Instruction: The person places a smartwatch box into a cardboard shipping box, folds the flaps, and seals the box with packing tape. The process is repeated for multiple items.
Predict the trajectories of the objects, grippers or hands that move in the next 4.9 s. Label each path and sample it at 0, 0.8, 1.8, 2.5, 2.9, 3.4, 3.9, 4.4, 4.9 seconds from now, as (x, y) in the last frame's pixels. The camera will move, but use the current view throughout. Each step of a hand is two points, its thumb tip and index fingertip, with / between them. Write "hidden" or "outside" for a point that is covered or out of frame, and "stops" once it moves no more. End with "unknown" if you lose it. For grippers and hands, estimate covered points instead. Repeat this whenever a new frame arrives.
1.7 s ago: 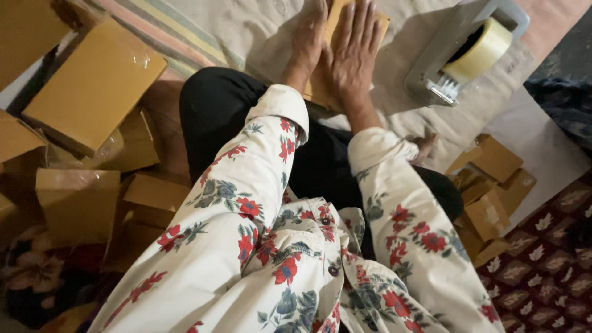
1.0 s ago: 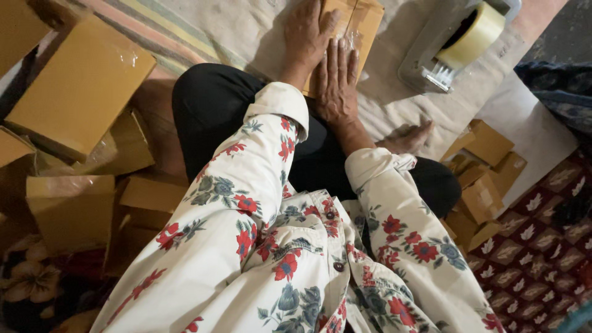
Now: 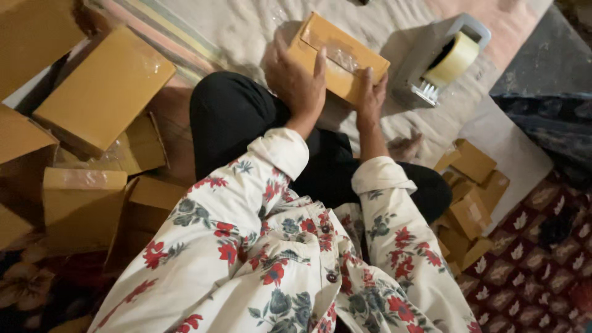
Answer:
small taped brown cardboard box: (338, 61) (340, 70) (343, 63) (346, 68) (351, 60) (347, 61) (349, 85) (352, 63) (351, 62)
left hand: (327, 53)/(282, 37) (350, 50)/(307, 12) (325, 29)/(299, 28) (331, 23)/(309, 19) (349, 60)/(346, 24) (314, 68)/(344, 25) (356, 59)/(352, 52) (354, 54)/(339, 19) (356, 53)/(330, 20)
right hand: (370, 71)/(376, 65) (380, 57)/(381, 65) (351, 68)/(378, 50) (381, 59)/(395, 68) (347, 77)/(380, 66) (330, 94)/(367, 46) (356, 65)/(366, 63) (361, 61)/(393, 59) (362, 60)/(399, 58)

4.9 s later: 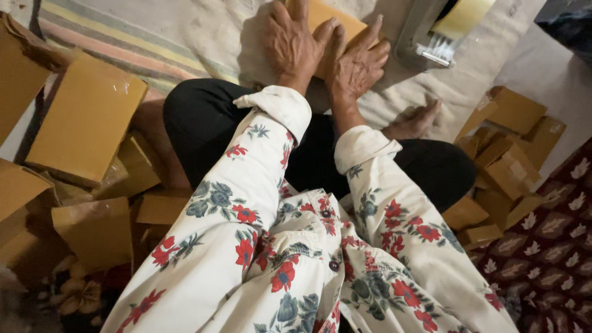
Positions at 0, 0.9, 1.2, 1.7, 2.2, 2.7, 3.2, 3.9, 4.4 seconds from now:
small taped brown cardboard box: (328, 37) (303, 41) (303, 39) (306, 40) (308, 40) (308, 35) (315, 38) (449, 98) hidden
left hand: (332, 26)/outside (293, 20)/(268, 3) (294, 11)/(262, 21) (301, 10)/(261, 26) (316, 24)/outside (314, 18)/outside (302, 9)/outside (323, 53)/(305, 49) (336, 126)/(331, 124)
right hand: (340, 32)/(382, 21) (330, 32)/(355, 28) (317, 26)/(365, 28) (332, 28)/(368, 27) (321, 26)/(363, 26) (320, 24)/(358, 22) (337, 28)/(363, 21) (479, 134)/(479, 118) (489, 174)/(488, 165)

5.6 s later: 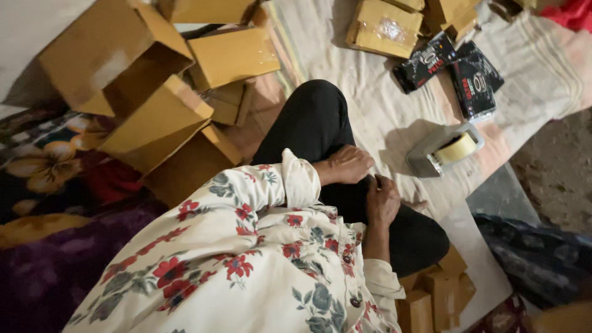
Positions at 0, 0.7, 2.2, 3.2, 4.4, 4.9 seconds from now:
black ULTRA smartwatch box (lid): (473, 88) (473, 88) (473, 88) (462, 63) (388, 115) (380, 126)
left hand: (365, 168)/(362, 166) (372, 149)/(372, 147) (373, 138)/(372, 136) (376, 142)/(378, 142) (389, 109)/(389, 105) (373, 98)/(369, 72)
right hand: (374, 176)/(378, 175) (366, 156)/(367, 157) (498, 87)/(555, 39) (471, 44)/(479, 60) (387, 161)/(368, 147) (403, 148)/(406, 141)

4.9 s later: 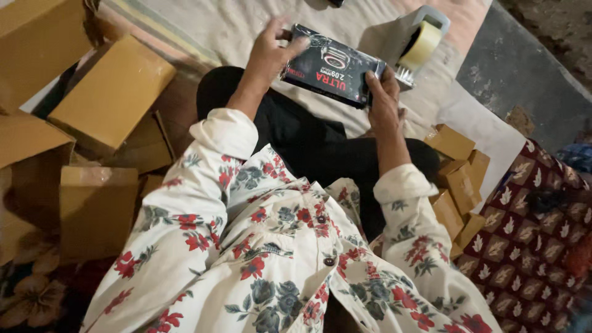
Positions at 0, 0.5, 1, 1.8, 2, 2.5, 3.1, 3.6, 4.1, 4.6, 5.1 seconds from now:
black ULTRA smartwatch box (lid): (332, 67) (327, 73) (307, 93) (304, 96) (317, 73) (299, 92) (299, 92) hidden hidden hidden hidden
white tray with smartwatch, strap and charger: hidden (331, 47) (325, 51) (408, 64) (406, 84) (335, 87) (296, 82) (340, 115) (339, 115) (345, 111) (339, 107)
left hand: (303, 43)/(285, 15) (302, 42)/(297, 39) (301, 73)/(291, 60) (295, 91)/(312, 61) (308, 80)/(311, 70) (326, 94)/(342, 91) (236, 75)/(272, 62) (310, 99)/(298, 79) (348, 105)/(315, 57) (364, 110)/(337, 55) (339, 91)/(319, 52)
right hand: (369, 76)/(369, 65) (370, 84)/(363, 78) (333, 86)/(359, 62) (386, 104)/(428, 81) (379, 122)/(425, 98) (324, 135)/(367, 84) (314, 146)/(359, 116) (371, 121)/(395, 110) (389, 120)/(374, 121) (383, 115)/(380, 117) (343, 121)/(390, 106)

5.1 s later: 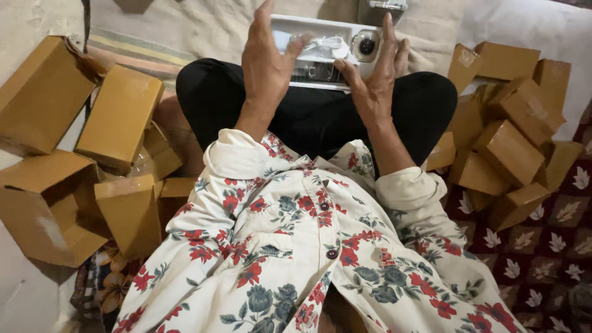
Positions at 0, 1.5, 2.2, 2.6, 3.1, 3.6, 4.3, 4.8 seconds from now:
black ULTRA smartwatch box (lid): hidden (316, 42) (345, 38) (354, 34) (335, 49) (324, 49) (340, 39) (371, 8)
white tray with smartwatch, strap and charger: (322, 54) (418, 29) (361, 51) hidden hidden hidden hidden hidden
left hand: (310, 37)/(272, 1) (300, 71)/(310, 23) (350, 65)/(331, 11) (335, 93)/(356, 26) (299, 32)/(275, 18) (280, 22)/(282, 34) outside (193, 18)/(211, 1)
right hand: (336, 67)/(388, 24) (423, 46)/(419, 46) (358, 56)/(353, 47) (383, 49)/(362, 42) (378, 46)/(390, 23) (359, 50)/(360, 31) (372, 41)/(386, 14) (402, 36)/(420, 20)

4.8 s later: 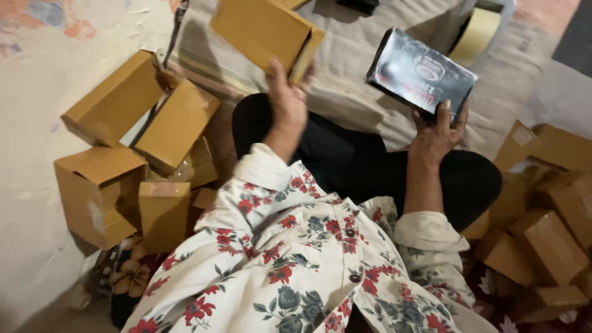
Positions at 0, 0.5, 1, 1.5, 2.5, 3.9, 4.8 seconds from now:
black ULTRA smartwatch box (lid): (423, 74) (442, 70) (448, 71) (461, 76) (401, 58) (433, 61) (434, 55)
open-ended brown cardboard box: (266, 32) (280, 69) (352, 66) (374, 81) (375, 108) (351, 99) (353, 98)
left hand: (273, 59)/(289, 48) (317, 91)/(325, 36) (367, 57)/(339, 18) (374, 52)/(366, 45) (381, 52)/(387, 51) (364, 46)/(369, 51) (362, 38)/(363, 47)
right hand: (448, 103)/(467, 92) (467, 104)/(484, 93) (471, 106)/(489, 96) (481, 113)/(488, 104) (442, 74)/(448, 51) (474, 75)/(509, 45) (482, 65)/(520, 36)

